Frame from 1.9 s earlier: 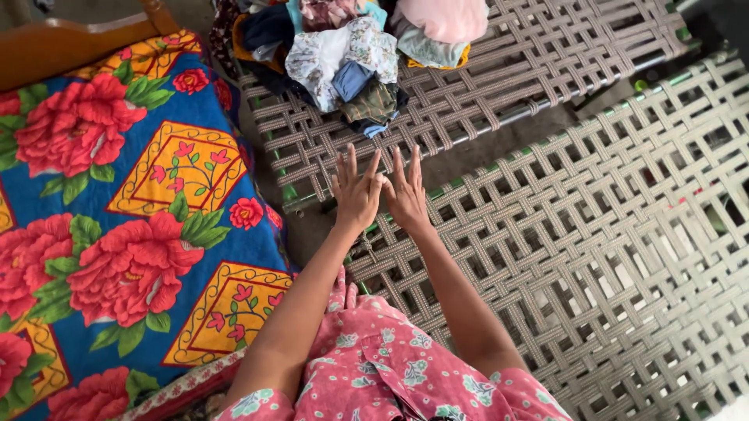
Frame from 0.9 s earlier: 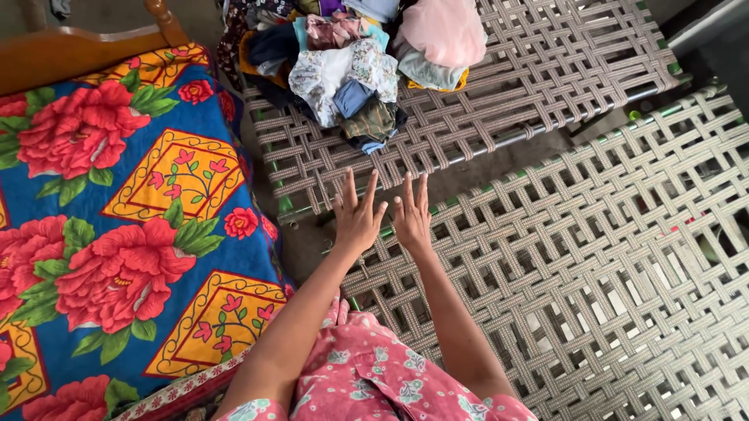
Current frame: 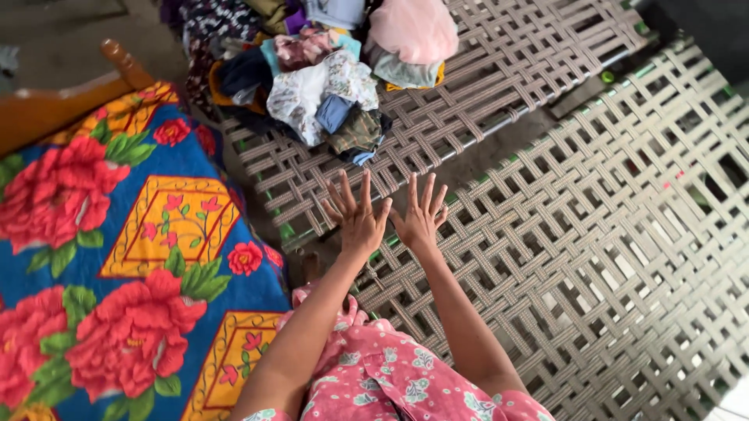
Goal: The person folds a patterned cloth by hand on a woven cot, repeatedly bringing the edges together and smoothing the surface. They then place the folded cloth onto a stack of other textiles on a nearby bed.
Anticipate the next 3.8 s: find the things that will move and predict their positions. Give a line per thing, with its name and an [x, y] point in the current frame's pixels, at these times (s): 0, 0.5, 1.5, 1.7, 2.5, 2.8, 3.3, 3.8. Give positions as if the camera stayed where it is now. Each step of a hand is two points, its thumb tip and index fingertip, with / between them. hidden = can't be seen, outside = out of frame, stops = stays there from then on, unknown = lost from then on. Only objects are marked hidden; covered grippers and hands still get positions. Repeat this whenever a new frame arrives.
left hand: [389, 201]/[366, 170] [364, 168]/[347, 118] [367, 143]/[365, 84] [367, 145]/[362, 87] [376, 141]/[360, 90] [384, 163]/[369, 116] [391, 162]/[376, 118] [397, 158]/[387, 112]
right hand: [387, 208]/[414, 174] [381, 165]/[414, 146] [381, 148]/[418, 142] [380, 144]/[417, 136] [392, 126]/[421, 99] [407, 139]/[430, 113] [402, 149]/[421, 119] [413, 143]/[441, 116]

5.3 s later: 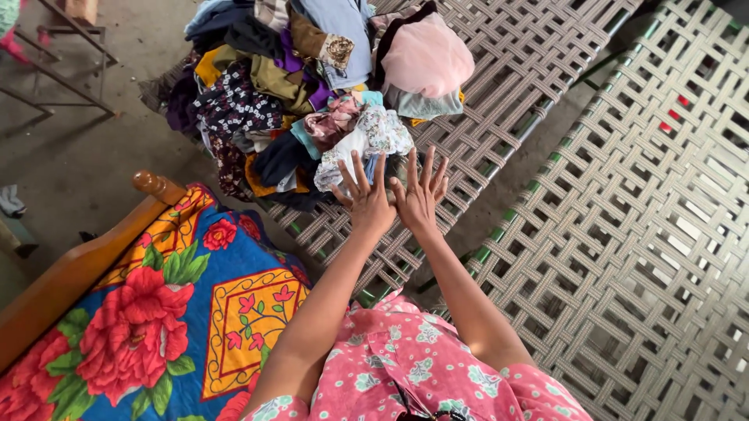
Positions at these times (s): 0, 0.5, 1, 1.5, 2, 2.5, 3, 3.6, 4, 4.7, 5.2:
left hand: [391, 198]/[382, 151] [398, 189]/[375, 147] [402, 195]/[395, 168] [405, 195]/[392, 163] [399, 195]/[385, 160] [398, 206]/[385, 165] [398, 215]/[394, 173] [370, 195]/[382, 148] [366, 186]/[383, 146] [354, 185]/[373, 146] [365, 208]/[389, 175]
right hand: [391, 179]/[413, 151] [399, 180]/[420, 152] [403, 190]/[414, 159] [404, 193]/[411, 159] [396, 200]/[414, 172] [394, 210]/[419, 185] [405, 210]/[433, 189] [372, 187]/[406, 177] [373, 183]/[400, 175] [362, 177]/[397, 176] [366, 203]/[402, 205]

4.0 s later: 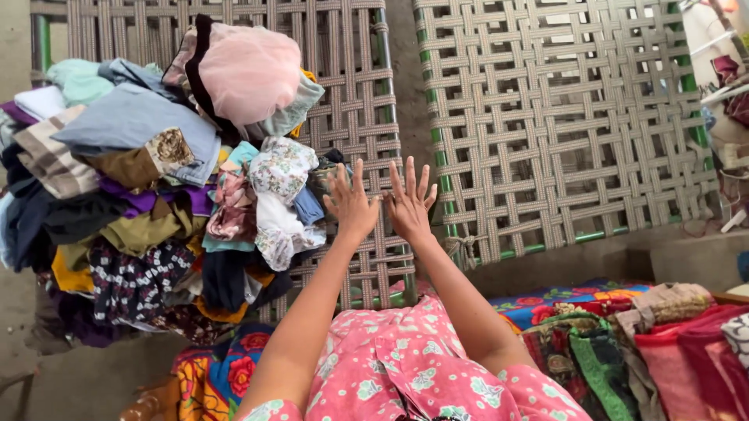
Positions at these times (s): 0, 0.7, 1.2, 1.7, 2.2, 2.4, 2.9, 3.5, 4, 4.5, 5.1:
left hand: [377, 198]/[357, 158] [368, 207]/[348, 166] [397, 214]/[389, 175] [430, 233]/[429, 194] [469, 221]/[477, 192] [481, 216]/[487, 194] [499, 206]/[492, 185] [509, 173]/[502, 157] [509, 163]/[504, 147] [517, 153]/[513, 139] [516, 150]/[517, 138]
right hand: [382, 192]/[392, 164] [369, 196]/[388, 166] [397, 211]/[420, 183] [430, 231]/[453, 204] [472, 223]/[491, 199] [484, 217]/[503, 195] [490, 210]/[506, 188] [491, 183]/[504, 165] [495, 175]/[507, 159] [502, 164]/[513, 150] [500, 161]/[516, 146]

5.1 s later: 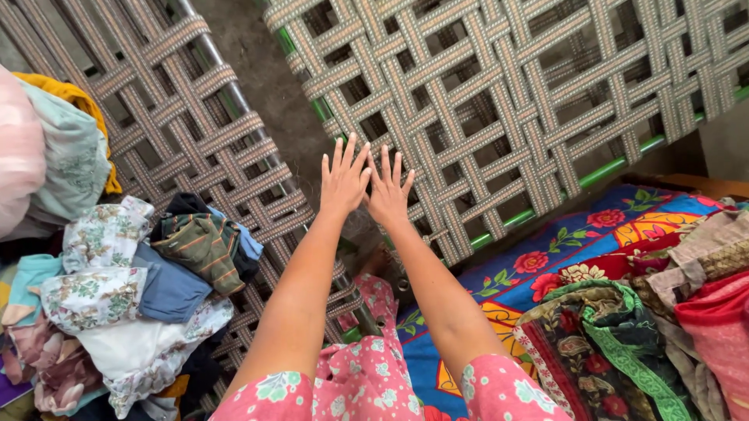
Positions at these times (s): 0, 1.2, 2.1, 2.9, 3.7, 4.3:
light beige woven cot with green frame: [509, 76] [509, 76] [511, 54] [514, 97] [484, 139] [468, 133]
left hand: [370, 170]/[365, 143] [359, 167]/[379, 131] [388, 148]/[380, 118] [375, 189]/[366, 160] [351, 219]/[331, 189] [358, 218]/[320, 187]
right hand: [357, 188]/[370, 153] [368, 173]/[386, 135] [366, 162]/[383, 132] [375, 221]/[381, 184] [354, 265]/[363, 223] [352, 259]/[361, 217]

